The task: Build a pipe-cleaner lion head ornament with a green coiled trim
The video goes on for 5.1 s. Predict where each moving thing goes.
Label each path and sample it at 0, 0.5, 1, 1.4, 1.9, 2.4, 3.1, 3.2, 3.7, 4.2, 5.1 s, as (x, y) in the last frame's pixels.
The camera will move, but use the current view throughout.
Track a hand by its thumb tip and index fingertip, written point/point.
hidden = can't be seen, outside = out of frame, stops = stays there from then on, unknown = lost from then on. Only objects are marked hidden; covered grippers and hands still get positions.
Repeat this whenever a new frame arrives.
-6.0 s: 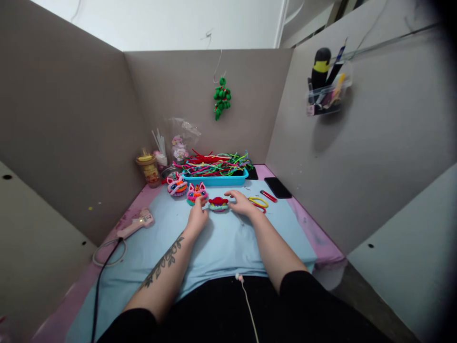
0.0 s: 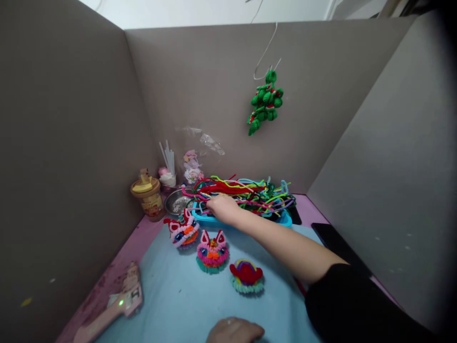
long black pipe cleaner: hidden hidden (241, 169) (223, 297) (223, 308) (235, 295) (211, 298) (211, 295) (216, 301) (226, 319) (218, 312)
red and yellow scissors: hidden hidden (308, 279) (308, 279) (309, 282) (329, 314) stops
right hand: (211, 209)/(210, 210) (211, 212)/(211, 213) (246, 168)/(239, 167) (255, 297)/(245, 289) (312, 279)/(314, 279) (288, 298)/(280, 289) (255, 291)/(252, 289) (254, 293)/(250, 289) (261, 294)/(259, 294) (263, 298)/(267, 294) (266, 298)/(267, 302)

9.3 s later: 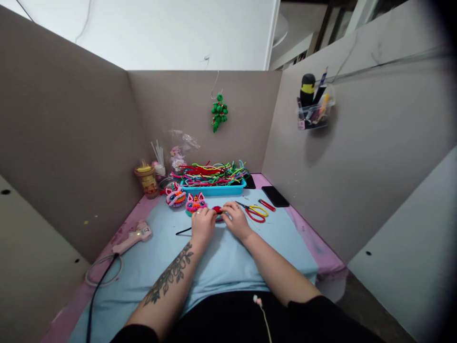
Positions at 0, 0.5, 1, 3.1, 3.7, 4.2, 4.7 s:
right hand: (223, 214)/(219, 210) (223, 215)/(219, 216) (225, 208)/(226, 210) (237, 202)/(236, 201) (236, 204)/(235, 203) (243, 202)/(241, 204) (251, 212)/(255, 210)

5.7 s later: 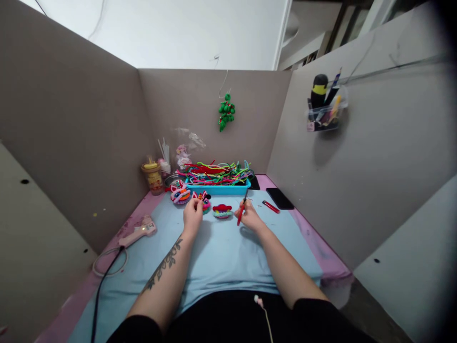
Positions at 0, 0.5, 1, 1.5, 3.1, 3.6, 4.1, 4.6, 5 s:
long black pipe cleaner: (196, 203) (205, 209) (211, 213) (209, 214) (187, 229) stops
red and yellow scissors: (243, 207) (227, 220) (229, 218) (230, 216) hidden (251, 212) stops
small black pipe-cleaner coil: hidden hidden (225, 205) (226, 200) hidden (215, 208) (213, 208) (214, 208) (217, 211)
left hand: (201, 202)/(202, 205) (211, 205)/(212, 208) (217, 209)/(217, 213) (216, 209)/(216, 212) (214, 218)/(213, 219) (214, 211)/(215, 209) (210, 207)/(209, 211) (212, 208)/(212, 211) (217, 211)/(215, 217)
right hand: (235, 213)/(238, 208) (223, 227)/(226, 213) (224, 222)/(225, 214) (224, 219)/(227, 221) (215, 200)/(213, 199) (216, 211)/(218, 211) (229, 208)/(223, 200) (226, 207)/(222, 201) (220, 213)/(217, 210)

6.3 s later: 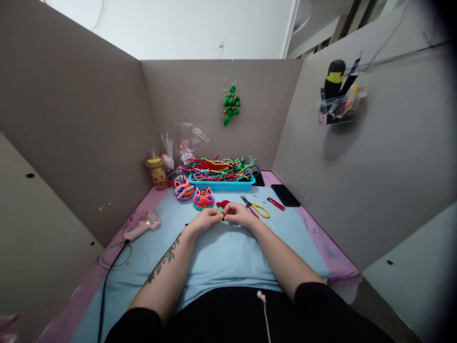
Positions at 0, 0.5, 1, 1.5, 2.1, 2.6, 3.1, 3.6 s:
small black pipe-cleaner coil: (223, 217) (221, 209) (222, 207) (222, 209) stops
left hand: (224, 216)/(221, 222) (221, 206)/(219, 210) (223, 207)/(222, 210) (225, 210)/(223, 213) (222, 209)/(219, 206) stops
right hand: (223, 219)/(225, 215) (224, 208)/(222, 207) (225, 208)/(221, 205) (224, 211)/(221, 206) (223, 212)/(219, 207) (223, 212)/(221, 210) stops

